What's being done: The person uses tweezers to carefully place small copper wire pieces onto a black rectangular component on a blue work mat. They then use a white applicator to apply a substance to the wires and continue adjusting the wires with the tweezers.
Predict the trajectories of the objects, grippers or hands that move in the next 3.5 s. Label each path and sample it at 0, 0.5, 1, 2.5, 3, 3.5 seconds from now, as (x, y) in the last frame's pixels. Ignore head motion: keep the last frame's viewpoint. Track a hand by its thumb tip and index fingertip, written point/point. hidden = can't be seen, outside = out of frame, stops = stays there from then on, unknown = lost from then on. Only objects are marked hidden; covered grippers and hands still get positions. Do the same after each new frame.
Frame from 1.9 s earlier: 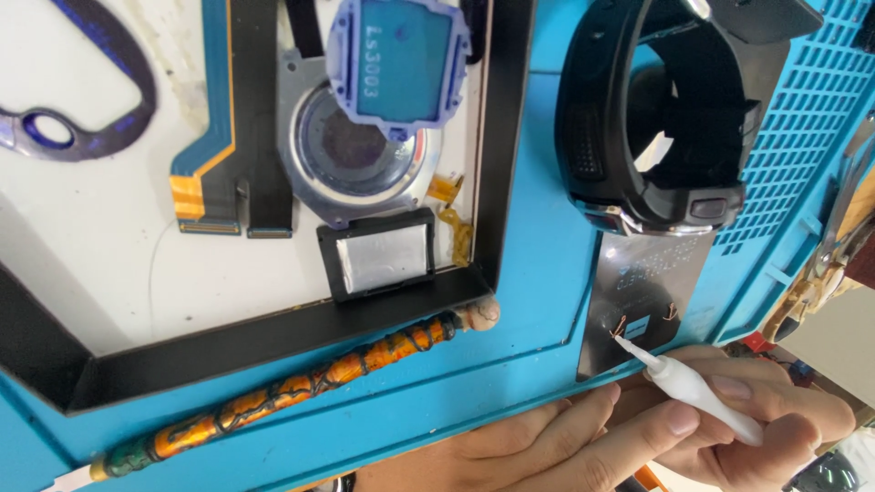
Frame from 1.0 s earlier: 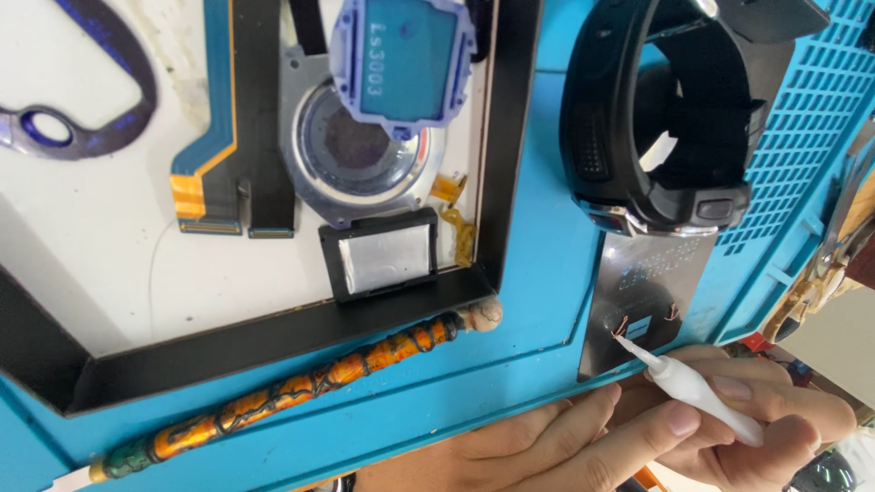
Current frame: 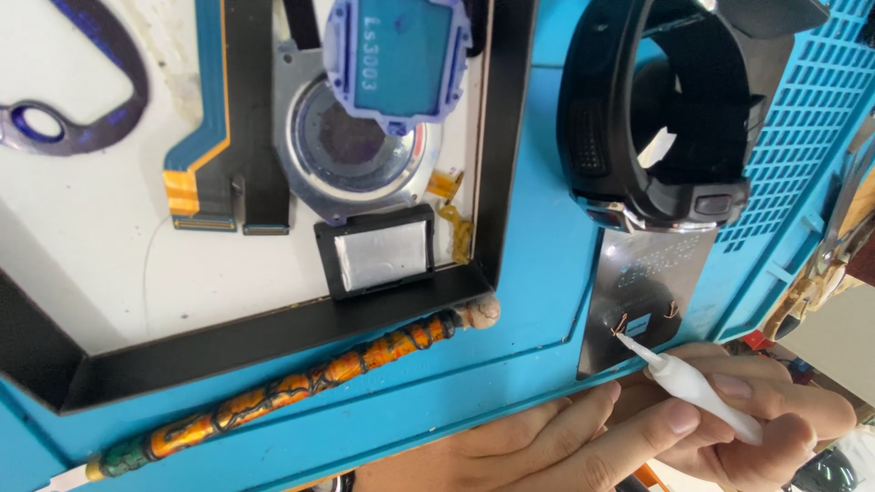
white glue tube with nozzle: (688, 385) (688, 393) (683, 385) (703, 393) (725, 398) outside
right hand: (757, 394)/(741, 395) (710, 384)/(798, 429) (725, 380)/(766, 408) (729, 409)/(793, 407) (778, 406)/(803, 407) outside

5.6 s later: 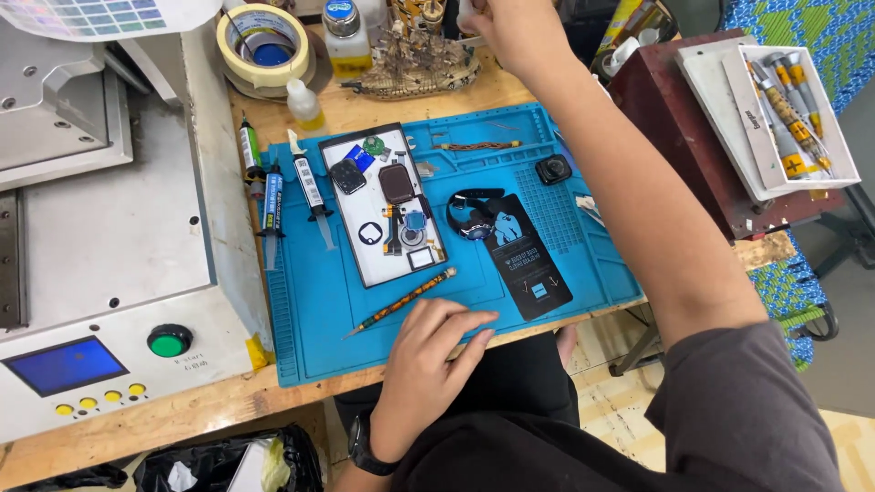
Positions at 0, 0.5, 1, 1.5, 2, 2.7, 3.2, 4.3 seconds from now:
metal tweezers: (598, 176) (598, 176) (598, 176) hidden hidden (591, 284) (579, 292) (582, 289)
left hand: (490, 335)/(493, 318) (485, 323)/(489, 306) (469, 272)/(510, 272) (506, 266)/(529, 265) (509, 262)/(510, 266) (501, 261)/(501, 270) (504, 259)/(496, 271) (506, 253)/(500, 265)

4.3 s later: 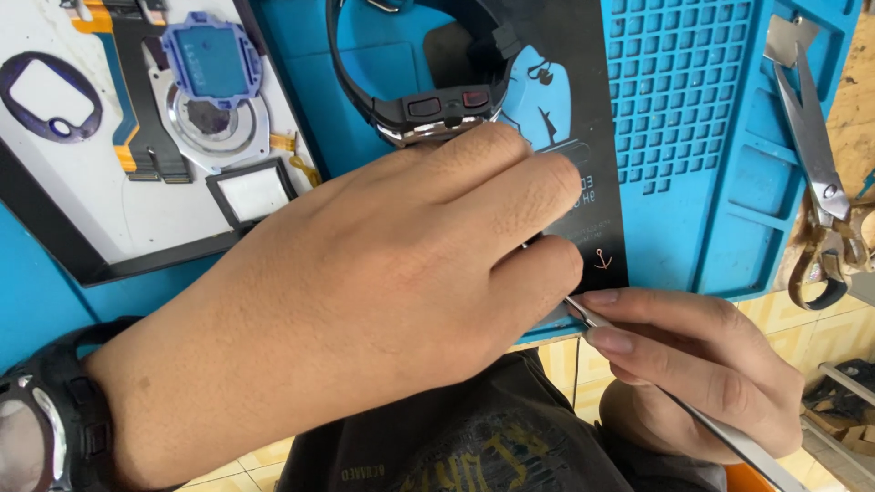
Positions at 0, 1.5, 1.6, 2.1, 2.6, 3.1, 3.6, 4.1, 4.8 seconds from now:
metal tweezers: (690, 407) (690, 393) (692, 392) (691, 386) (701, 389) (708, 385) (705, 384) (723, 382) (731, 377)
left hand: (497, 213)/(470, 281) (536, 213)/(513, 258) (533, 212)/(510, 255) (539, 204)/(516, 236) (549, 195)/(524, 238) (545, 198)/(528, 248) (542, 192)/(520, 240) (556, 195)/(534, 236) (556, 206)/(530, 252)
right hand: (613, 361)/(596, 338) (618, 358)/(599, 326) (619, 353)/(600, 327) (618, 353)/(602, 322) (629, 358)/(612, 320) (631, 360)/(607, 319) (632, 365)/(608, 320) (644, 366)/(621, 320) (648, 356)/(617, 315)

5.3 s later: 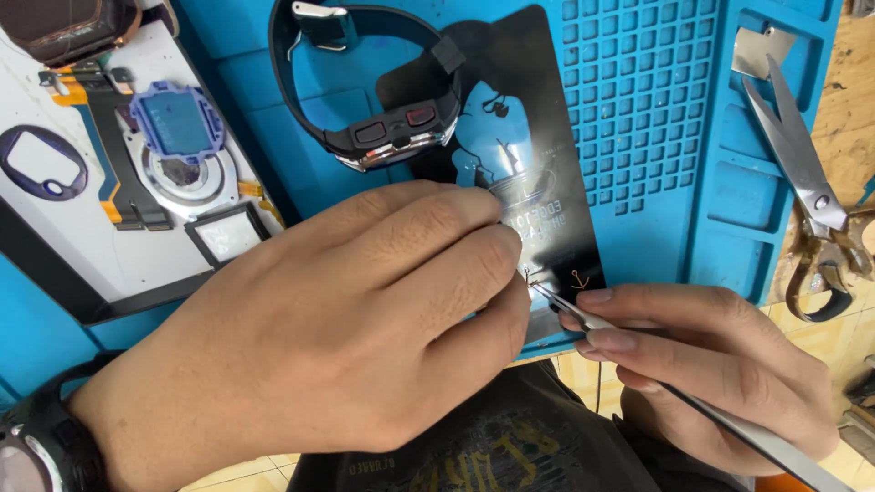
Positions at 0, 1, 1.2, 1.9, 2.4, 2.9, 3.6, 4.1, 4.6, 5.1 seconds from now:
metal tweezers: (690, 399) (685, 385) (688, 387) (696, 382) (700, 385) (698, 386) (696, 386) (694, 386) (693, 384) (698, 389)
left hand: (508, 286)/(486, 295) (507, 315)/(506, 276) (506, 320)/(509, 277) (496, 326)/(504, 277) (488, 330)/(500, 275) (491, 336)/(506, 275) (490, 341)/(505, 283) (489, 343)/(504, 286) (461, 348)/(485, 295) (473, 334)/(499, 284)
right hand: (618, 377)/(594, 334) (622, 366)/(588, 329) (621, 366)/(591, 329) (633, 368)/(598, 325) (634, 368)/(604, 323) (628, 365)/(599, 322) (632, 371)/(597, 325) (629, 368)/(594, 324) (629, 370)/(598, 324) (651, 387)/(626, 340)

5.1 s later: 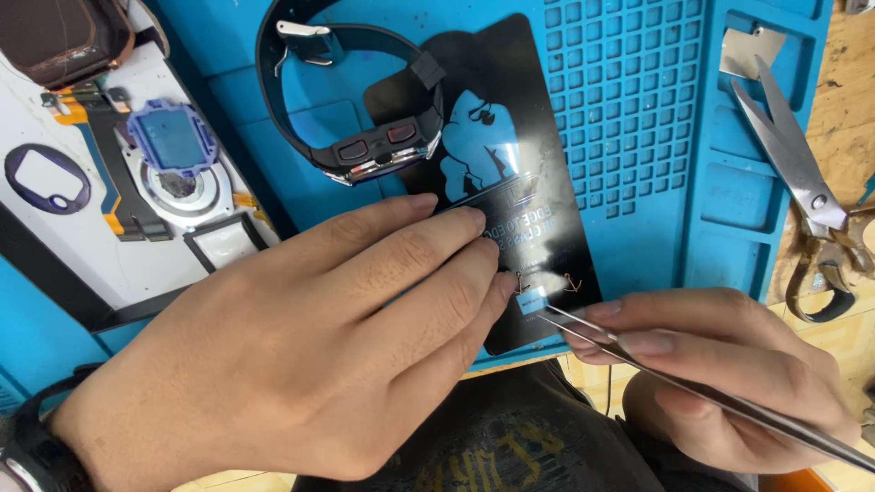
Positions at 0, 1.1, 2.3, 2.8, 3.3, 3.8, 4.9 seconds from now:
metal tweezers: (708, 391) (637, 395) (617, 379) (619, 378) (626, 375) (627, 374) (639, 380)
left hand: (477, 336)/(502, 285) (456, 312)/(491, 270) (454, 299)/(500, 264) (464, 304)/(495, 263) (463, 300)/(496, 264) (466, 301)/(497, 263) (461, 307)/(498, 261)
right hand: (660, 388)/(634, 340) (617, 401)/(586, 355) (581, 365)/(550, 343) (572, 374)/(549, 337) (575, 364)/(555, 345) (579, 359)/(551, 342) (600, 357)/(557, 338)

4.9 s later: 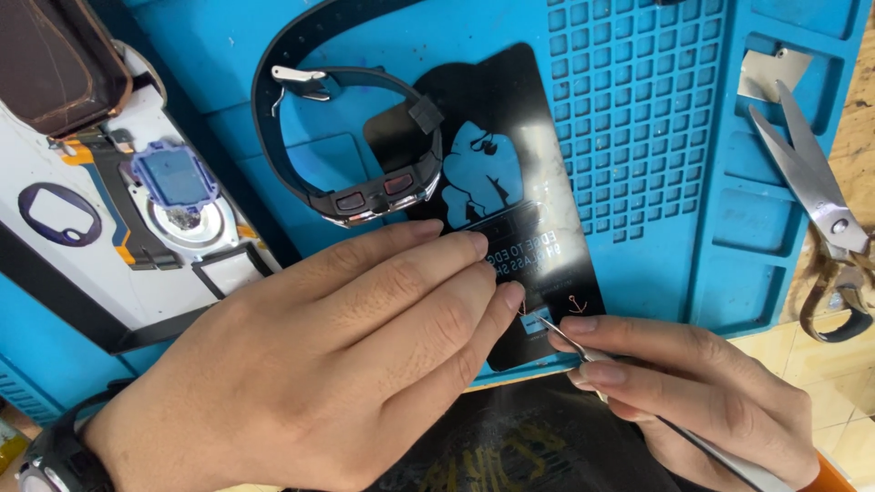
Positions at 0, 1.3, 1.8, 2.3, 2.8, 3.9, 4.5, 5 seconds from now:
metal tweezers: (659, 417) (658, 409) (696, 442) (632, 416) (613, 401) stops
left hand: (477, 349)/(515, 299) (478, 349)/(510, 298) (461, 352)/(507, 303) (464, 348)/(516, 298) (453, 340)/(499, 294) stops
right hand: (619, 388)/(574, 368) (622, 391)/(580, 364) (727, 467)/(719, 443) (607, 416)/(589, 387) (595, 398)/(561, 359) (591, 392)/(562, 356) stops

